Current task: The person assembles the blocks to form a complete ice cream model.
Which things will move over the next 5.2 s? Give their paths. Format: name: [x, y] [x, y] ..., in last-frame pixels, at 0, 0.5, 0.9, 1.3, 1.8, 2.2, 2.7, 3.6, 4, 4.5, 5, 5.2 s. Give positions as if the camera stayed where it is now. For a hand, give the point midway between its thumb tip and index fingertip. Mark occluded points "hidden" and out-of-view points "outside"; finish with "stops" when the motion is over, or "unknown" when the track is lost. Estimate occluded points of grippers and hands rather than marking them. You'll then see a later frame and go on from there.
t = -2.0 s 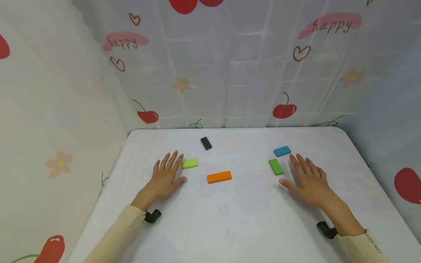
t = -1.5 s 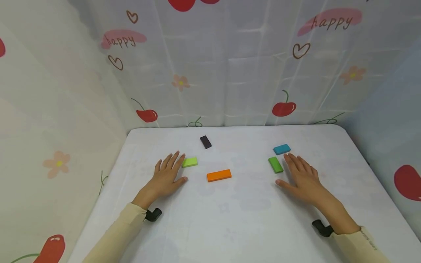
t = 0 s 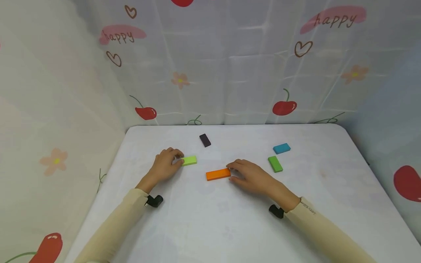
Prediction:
long orange block: [218, 174] [217, 175] [217, 175] [218, 176] [224, 178] [228, 180] [236, 182] [234, 193] [233, 194] [235, 192] [240, 192] [240, 191]
pale lime block: [189, 160] [189, 161] [189, 160] [189, 160] [190, 161] [192, 162] [196, 163] [199, 164] [201, 165] [204, 165] [210, 165] [214, 166]
left hand: [185, 159] [185, 159] [186, 159] [187, 159] [188, 160] [189, 160] [193, 162] [196, 163] [198, 164] [202, 164] [207, 164] [211, 165]
right hand: [230, 175] [227, 174] [227, 174] [228, 175] [233, 178] [239, 180] [247, 184] [244, 204] [234, 194] [235, 192] [241, 192] [242, 193]

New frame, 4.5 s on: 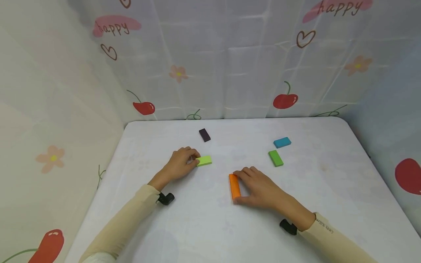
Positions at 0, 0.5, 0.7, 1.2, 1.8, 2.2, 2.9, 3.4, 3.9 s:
pale lime block: [204, 161] [209, 161] [213, 162] [221, 163] [227, 164] [230, 165] [232, 166] stops
left hand: [202, 160] [207, 160] [211, 161] [219, 162] [224, 162] [228, 163] [230, 165] stops

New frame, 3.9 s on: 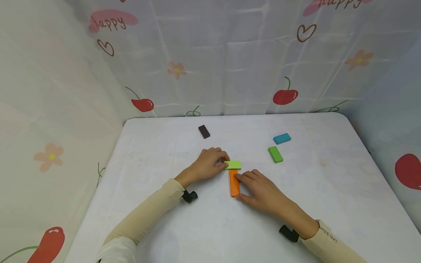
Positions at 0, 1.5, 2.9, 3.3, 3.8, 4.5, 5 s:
left hand: [230, 164] [230, 165] [229, 165] [221, 152] [205, 131] stops
right hand: [238, 187] [238, 187] [239, 177] stops

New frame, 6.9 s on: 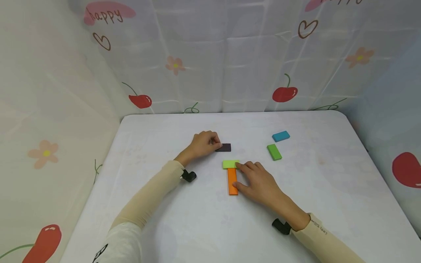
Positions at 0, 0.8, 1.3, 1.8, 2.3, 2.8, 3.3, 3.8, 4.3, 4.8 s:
dark brown block: [223, 148] [229, 153] [230, 155] stops
left hand: [222, 145] [228, 151] [230, 153] [231, 154] [231, 154] [231, 154] [228, 151] [231, 160] [233, 171] [233, 171]
right hand: [237, 174] [237, 175] [237, 175] [237, 175] [237, 174] [237, 174] [244, 167] [275, 151] [280, 154] [279, 155]

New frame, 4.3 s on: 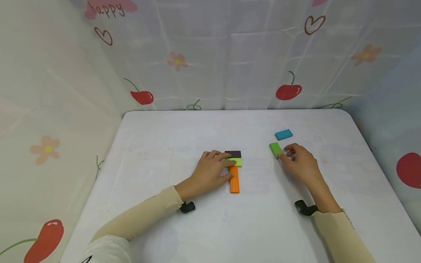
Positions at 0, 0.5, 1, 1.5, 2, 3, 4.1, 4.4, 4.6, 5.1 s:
green block: [276, 150] [277, 151] [275, 150] [273, 150] [270, 147] [264, 144] [260, 142] [257, 142] [255, 142] [248, 143]
right hand: [283, 152] [282, 154] [282, 153] [281, 152] [278, 148] [273, 142] [267, 141] [264, 140] [262, 140] [255, 141]

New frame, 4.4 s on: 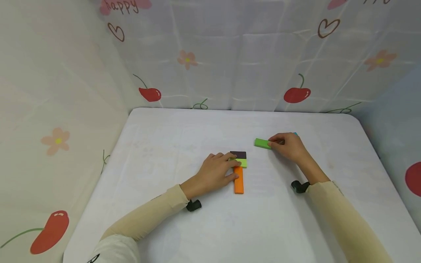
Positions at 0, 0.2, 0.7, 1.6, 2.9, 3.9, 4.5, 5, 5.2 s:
green block: [263, 144] [261, 143] [255, 144] [248, 145] [240, 147] stops
right hand: [271, 142] [268, 142] [262, 142] [254, 143] [247, 145] [244, 146] [245, 146] [257, 142] [269, 139]

